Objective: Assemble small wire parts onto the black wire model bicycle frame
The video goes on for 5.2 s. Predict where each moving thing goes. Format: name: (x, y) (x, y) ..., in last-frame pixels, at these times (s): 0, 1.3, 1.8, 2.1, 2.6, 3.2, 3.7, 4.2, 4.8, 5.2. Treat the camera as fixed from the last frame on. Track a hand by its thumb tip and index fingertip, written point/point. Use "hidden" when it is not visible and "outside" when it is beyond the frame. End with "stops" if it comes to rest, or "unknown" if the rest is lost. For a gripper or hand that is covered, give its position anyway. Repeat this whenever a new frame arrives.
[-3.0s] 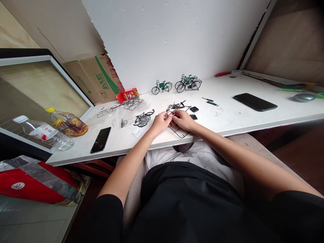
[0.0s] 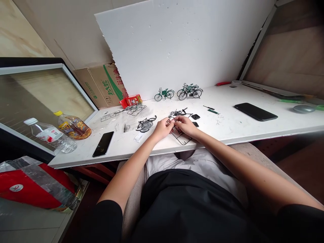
black wire model frame: (180, 134) (180, 133) (180, 134) (180, 133) (181, 134) (180, 132) (180, 131) (180, 130) (177, 126) (174, 125)
left hand: (175, 121)/(172, 125) (173, 121)/(170, 124) (174, 120)/(170, 123) (173, 120)/(170, 124) (172, 119)/(170, 125) (172, 118)/(170, 123) (170, 117)/(168, 123) (170, 117)/(168, 123) (174, 110)/(173, 120) (175, 108)/(176, 113)
right hand: (175, 122)/(173, 123) (174, 119)/(174, 118) (174, 121)/(174, 119) (173, 122)/(174, 119) (173, 123)/(172, 121) (177, 118)/(176, 114) (174, 120)/(175, 115) (175, 118)/(176, 118) (176, 116)/(178, 118) (176, 116)/(178, 121)

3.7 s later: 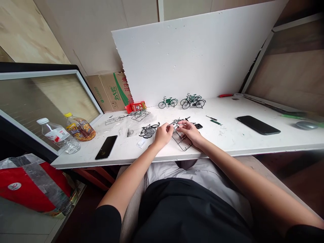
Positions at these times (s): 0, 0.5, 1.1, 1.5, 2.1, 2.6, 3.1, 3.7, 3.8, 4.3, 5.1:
black wire model frame: (182, 140) (182, 138) (180, 135) (178, 133) (174, 141) (174, 136) (177, 138) (178, 139) (177, 137) (176, 137) (178, 132)
left hand: (173, 125)/(171, 131) (174, 125)/(171, 131) (178, 119)/(177, 128) (179, 118)/(179, 122) (175, 119)/(174, 127) (175, 112)/(174, 121) (178, 117)/(177, 121) stops
right hand: (178, 129)/(179, 124) (178, 127)/(179, 127) (180, 124)/(181, 126) (180, 124)/(181, 130) (174, 128)/(178, 136) (177, 122)/(176, 126) (175, 125)/(175, 128) (177, 123)/(174, 128) (177, 123)/(175, 127) (174, 127)/(173, 128) (178, 124)/(178, 124)

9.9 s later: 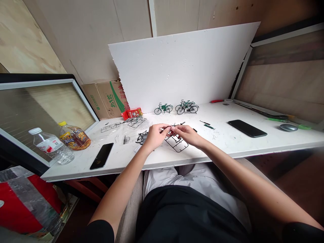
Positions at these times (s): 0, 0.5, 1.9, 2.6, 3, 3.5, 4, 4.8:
black wire model frame: (176, 141) (176, 142) (178, 142) (179, 145) (178, 147) (178, 142) stops
right hand: (172, 128)/(169, 135) (171, 133)/(171, 136) (170, 133)/(173, 136) (169, 134)/(172, 138) (169, 135)/(170, 138) (171, 131)/(173, 134) stops

